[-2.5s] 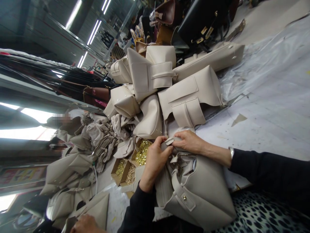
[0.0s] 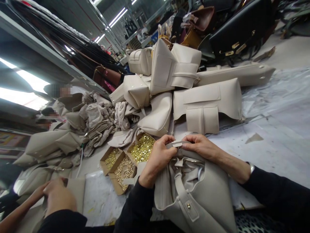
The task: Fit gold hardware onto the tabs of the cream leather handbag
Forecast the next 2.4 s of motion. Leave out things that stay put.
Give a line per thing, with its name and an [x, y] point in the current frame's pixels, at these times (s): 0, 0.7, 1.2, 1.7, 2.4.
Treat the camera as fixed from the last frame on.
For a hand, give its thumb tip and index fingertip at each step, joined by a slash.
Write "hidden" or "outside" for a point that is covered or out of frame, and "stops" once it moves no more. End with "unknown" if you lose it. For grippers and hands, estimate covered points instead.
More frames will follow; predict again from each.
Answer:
cream leather handbag: [193, 191] [190, 188] [190, 183] [189, 184] [193, 187]
right hand: [180, 147]/[181, 147] [182, 147]/[185, 145] [177, 148]/[184, 144] [177, 145]/[182, 140] unknown

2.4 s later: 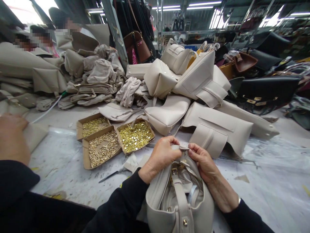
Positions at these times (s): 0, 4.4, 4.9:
cream leather handbag: [180, 196] [191, 226] [190, 228]
metal hand tool with cream-wrapped handle: [120, 171] [194, 187] [202, 200]
left hand: [178, 153]/[180, 147] [174, 163]/[169, 154] [175, 162]/[171, 155]

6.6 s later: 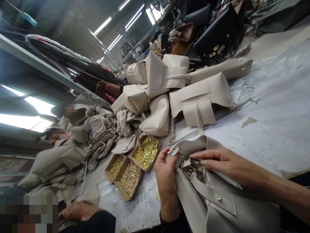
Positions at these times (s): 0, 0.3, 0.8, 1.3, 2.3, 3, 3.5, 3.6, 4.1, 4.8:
cream leather handbag: [219, 194] [219, 194] [220, 195] [221, 195] [216, 190] [217, 189] [217, 186] [215, 184] [200, 172] [198, 177]
metal hand tool with cream-wrapped handle: [209, 167] [210, 166] [210, 164] [210, 160] [198, 161] [201, 156] [203, 152] [202, 152] [204, 152] [211, 159]
right hand: [197, 163]/[187, 158] [197, 163]/[188, 158] [198, 164]/[188, 158] [199, 159]/[188, 156] [193, 157]/[182, 156] unknown

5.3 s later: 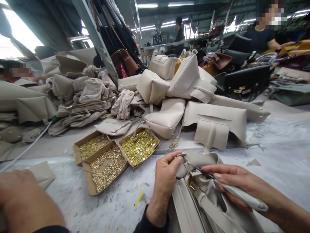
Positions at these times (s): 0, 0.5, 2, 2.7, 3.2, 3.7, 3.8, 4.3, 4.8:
cream leather handbag: [208, 204] [225, 222] [232, 215] [232, 217] [234, 220] [231, 226] [232, 228] [233, 226] [231, 225]
metal hand tool with cream-wrapped handle: [225, 186] [231, 180] [195, 169] [200, 165] [259, 154] [202, 171] [199, 171] [196, 174] [200, 172]
left hand: [184, 157]/[184, 152] [178, 167]/[174, 159] [186, 159]/[178, 155] [188, 162]/[179, 153] [187, 164]/[176, 155] stops
right hand: [212, 176]/[202, 171] [221, 183]/[207, 170] [199, 171]/[194, 177] [200, 168]/[194, 174] [254, 146]/[235, 131] [218, 181]/[204, 176] [214, 180]/[200, 177] [206, 180]/[194, 181] [208, 176]/[196, 176]

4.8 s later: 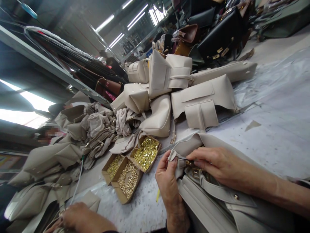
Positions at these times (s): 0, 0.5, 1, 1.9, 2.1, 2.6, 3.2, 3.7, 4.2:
metal hand tool with cream-wrapped handle: [189, 160] [196, 163] [198, 167] [198, 166] [198, 166] [203, 167] [216, 174] [190, 160] [186, 157]
right hand: [196, 161]/[187, 164] [196, 164]/[187, 165] [197, 169]/[185, 168] [197, 167]/[185, 164] [198, 167]/[185, 164] [195, 167]/[185, 162] [194, 165]/[184, 162] [205, 166]/[185, 161] [202, 166]/[187, 156]

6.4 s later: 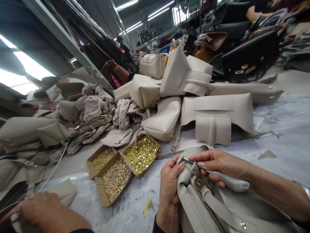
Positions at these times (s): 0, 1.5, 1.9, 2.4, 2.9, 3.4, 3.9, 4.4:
cream leather handbag: [220, 204] [235, 225] [237, 227] [238, 226] [231, 220] [230, 216] [231, 212] [234, 216]
metal hand tool with cream-wrapped handle: [216, 173] [234, 195] [236, 196] [203, 176] [193, 170] [192, 167] [223, 186] [227, 188]
left hand: [187, 163]/[185, 156] [188, 170]/[182, 159] [190, 171]/[183, 160] [191, 171]/[183, 160] [190, 170]/[182, 160] stops
right hand: [195, 167]/[186, 161] [205, 185]/[192, 173] [210, 188]/[193, 175] [211, 180]/[194, 180] [215, 185]/[195, 172] [208, 175]/[191, 170] [197, 173]/[188, 172] [202, 176]/[189, 169]

